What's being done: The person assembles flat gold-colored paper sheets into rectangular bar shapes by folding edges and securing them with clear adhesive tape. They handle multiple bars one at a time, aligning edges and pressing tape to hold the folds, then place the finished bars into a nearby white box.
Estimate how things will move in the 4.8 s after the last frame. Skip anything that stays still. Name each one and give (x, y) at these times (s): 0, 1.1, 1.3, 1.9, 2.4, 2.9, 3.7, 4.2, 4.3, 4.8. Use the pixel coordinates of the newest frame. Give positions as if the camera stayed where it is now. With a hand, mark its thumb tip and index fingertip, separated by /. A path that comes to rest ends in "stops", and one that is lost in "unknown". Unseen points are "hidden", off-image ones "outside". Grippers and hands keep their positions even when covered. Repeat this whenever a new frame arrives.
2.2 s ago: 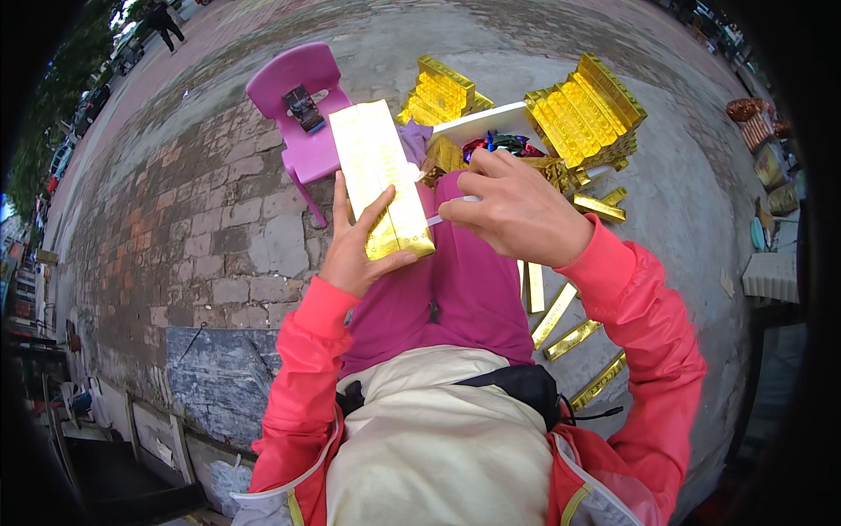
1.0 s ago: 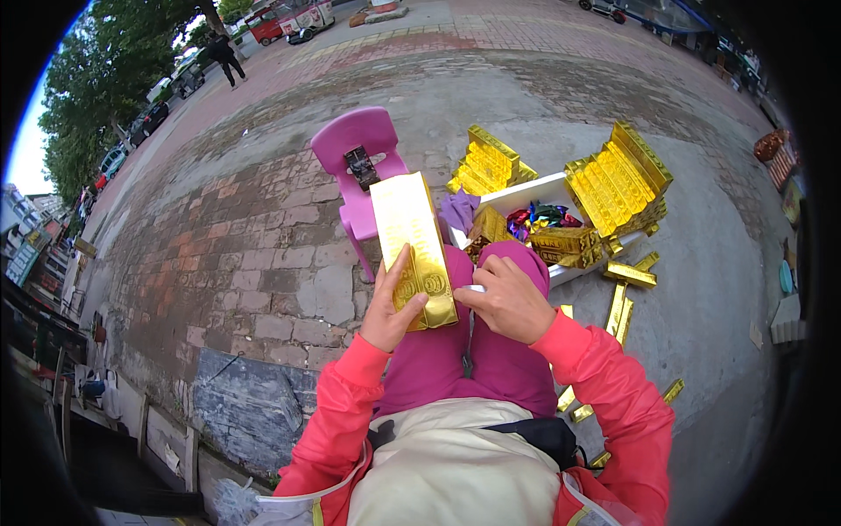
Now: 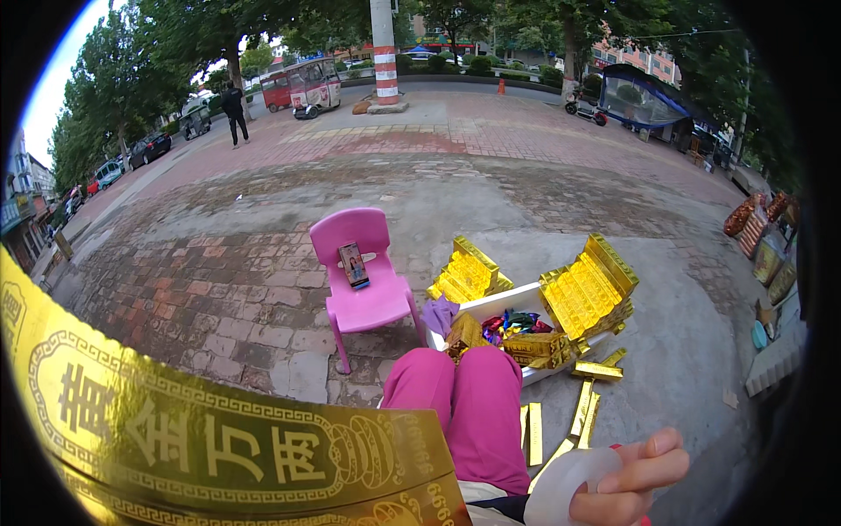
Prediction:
bundle of gold paper bars: (223, 441) (381, 325) (382, 324) (422, 348) (387, 356) (399, 342) (403, 348) (409, 359) (404, 384) (382, 432)
roll of clear tape: (572, 488) (495, 467) (477, 464) (505, 433) (517, 377) (495, 365) stops
left hand: (387, 498)/(325, 431) (398, 389)/(396, 351) (407, 401)/(395, 356) (389, 397)/(418, 376) (395, 408)/(393, 382) (397, 380)/(401, 367) (384, 369)/(405, 361) (452, 439)/(410, 352) (449, 449)/(425, 364) (433, 439)/(429, 386)
right hand: outside (475, 482)/(479, 482) (447, 479)/(450, 478) (491, 432)/(491, 429) (521, 365)/(527, 365) (482, 380)/(495, 360) (417, 424)/(442, 372) (472, 367)/(454, 359) (478, 366)/(458, 367) (448, 403)/(455, 391)

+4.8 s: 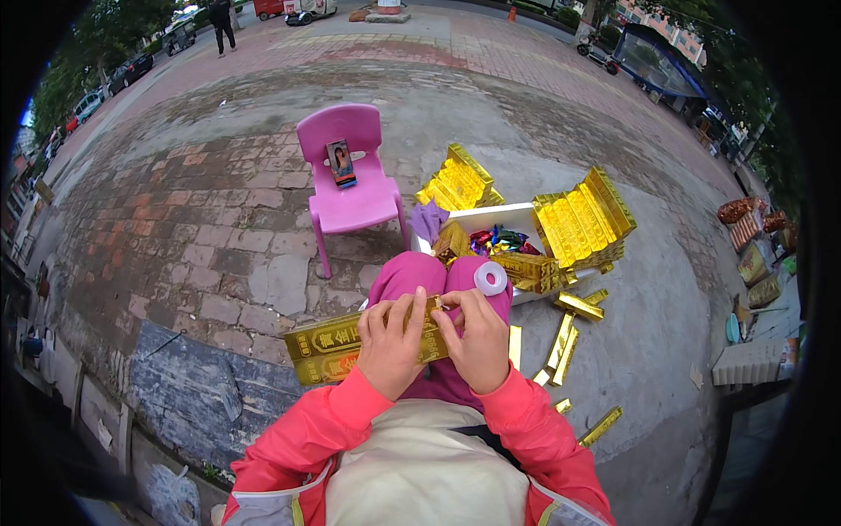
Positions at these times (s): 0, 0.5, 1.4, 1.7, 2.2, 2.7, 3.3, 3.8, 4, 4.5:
bundle of gold paper bars: (367, 342) (367, 345) (386, 318) (392, 329) (392, 332) (373, 343) (374, 358) (373, 361) (393, 351) (413, 347)
left hand: (419, 353)/(421, 292) (422, 352)/(413, 292) (371, 354)/(341, 274) (380, 362)/(359, 288) (382, 369)/(367, 290) (390, 352)/(386, 315) (416, 267)/(401, 304) (346, 169)/(306, 159) (372, 300)/(320, 150) (423, 386)/(390, 292)
right hand: (439, 313)/(448, 301) (441, 319)/(448, 318) (416, 352)/(422, 329) (420, 362)/(428, 350) (424, 370)/(434, 357) (429, 364)/(437, 355) (445, 381)/(452, 374) (443, 386)/(450, 378) (459, 370)/(467, 363) (444, 380)/(444, 354)

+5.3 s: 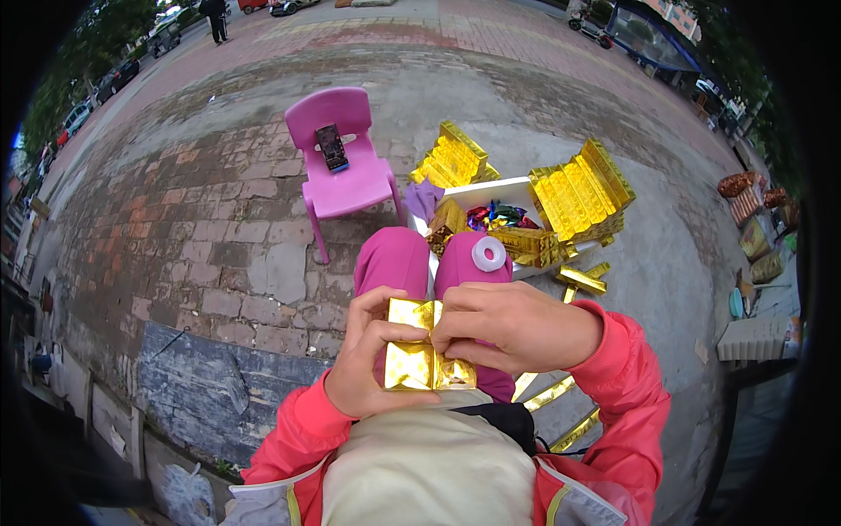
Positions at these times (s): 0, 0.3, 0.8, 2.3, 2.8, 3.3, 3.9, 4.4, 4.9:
bundle of gold paper bars: (431, 346) (428, 345) (427, 349) (439, 340) (440, 338) (440, 334) (438, 334) (428, 324) (426, 318)
left hand: (437, 396)/(423, 331) (436, 395)/(420, 328) (436, 400)/(421, 333) (461, 381)/(425, 330) (463, 379)/(436, 326) (461, 374)/(431, 321) (461, 378)/(425, 325) (453, 364)/(410, 313) (452, 358)/(411, 305)
right hand: (453, 355)/(450, 343) (453, 355)/(448, 345) (457, 362)/(450, 350) (480, 343)/(483, 327) (491, 341)/(493, 332) (481, 327)/(485, 316) (481, 331)/(485, 316) (500, 327)/(500, 320) (491, 342)/(495, 321)

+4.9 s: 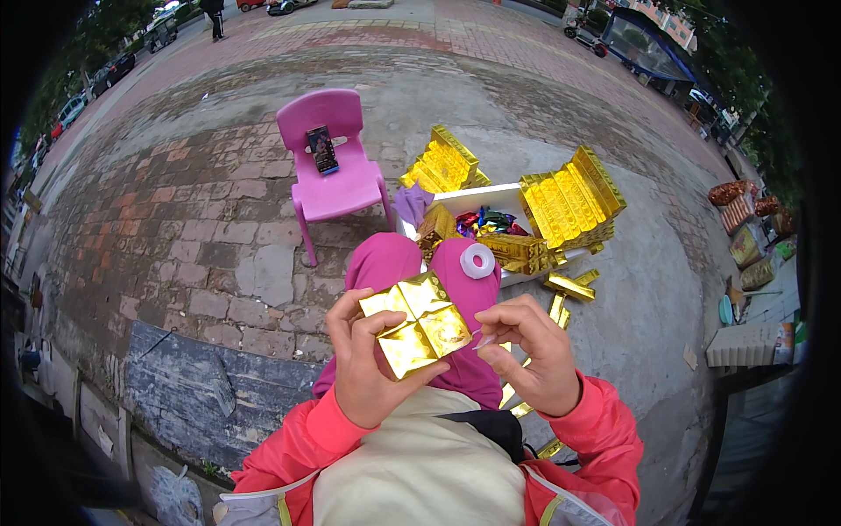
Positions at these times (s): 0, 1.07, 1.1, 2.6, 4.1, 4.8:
bundle of gold paper bars: (414, 326) (417, 330) (417, 330) (387, 323) (401, 337) (403, 340)
left hand: (440, 366)/(399, 313) (445, 369)/(404, 318) (445, 369)/(404, 318) (420, 363)/(363, 313) (433, 379)/(390, 330) (435, 378)/(392, 333)
right hand: (480, 351)/(484, 330) (471, 355)/(473, 339) (472, 354)/(473, 339) (454, 343)/(442, 316) (431, 340)/(443, 327) (434, 343)/(439, 335)

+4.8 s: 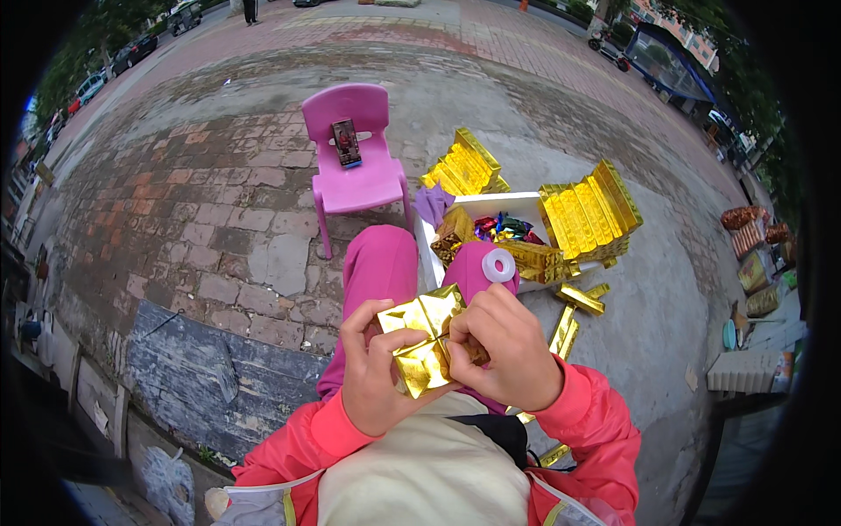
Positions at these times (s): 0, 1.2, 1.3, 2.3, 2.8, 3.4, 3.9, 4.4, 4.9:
left hand: (453, 379)/(418, 331) (458, 392)/(430, 336) (459, 393)/(430, 336) (433, 381)/(394, 322) (436, 381)/(406, 326) (443, 387)/(418, 331) (444, 388)/(419, 333) (449, 392)/(423, 335) (443, 391)/(409, 334)
right hand: (457, 344)/(464, 336) (469, 350)/(470, 348) (467, 351)/(469, 348) (493, 355)/(485, 348) (455, 383)/(461, 357) (469, 379)/(475, 362) (469, 372)/(476, 359) (472, 368)/(475, 355) (500, 315)/(506, 302)

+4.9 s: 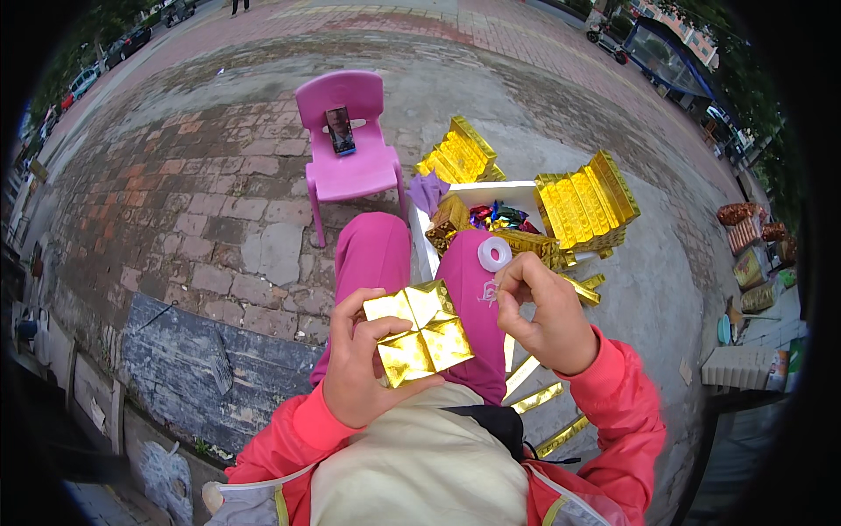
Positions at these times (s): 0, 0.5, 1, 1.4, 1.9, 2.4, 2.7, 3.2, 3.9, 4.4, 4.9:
bundle of gold paper bars: (417, 333) (369, 315) (382, 316) (403, 326) (406, 340) (403, 330) (353, 287) (337, 265) (348, 264) (358, 277) (347, 288)
left hand: (438, 382)/(403, 324) (396, 358)/(344, 298) (406, 362)/(350, 280) (423, 378)/(383, 295) (425, 392)/(401, 310) (416, 384)/(380, 296) (268, 255)/(284, 221) (273, 241)/(304, 229) (287, 261)/(323, 245) (285, 265)/(320, 252) (275, 268)/(307, 255)
right hand: (496, 304)/(503, 291) (452, 355)/(449, 347) (441, 349)/(434, 342) (447, 335)/(441, 322) (439, 347)/(437, 337) (483, 301)/(487, 289) (453, 297)/(449, 286) (442, 304)/(442, 279) (398, 314)/(398, 294) (431, 301)/(430, 296) (469, 271)/(469, 266)

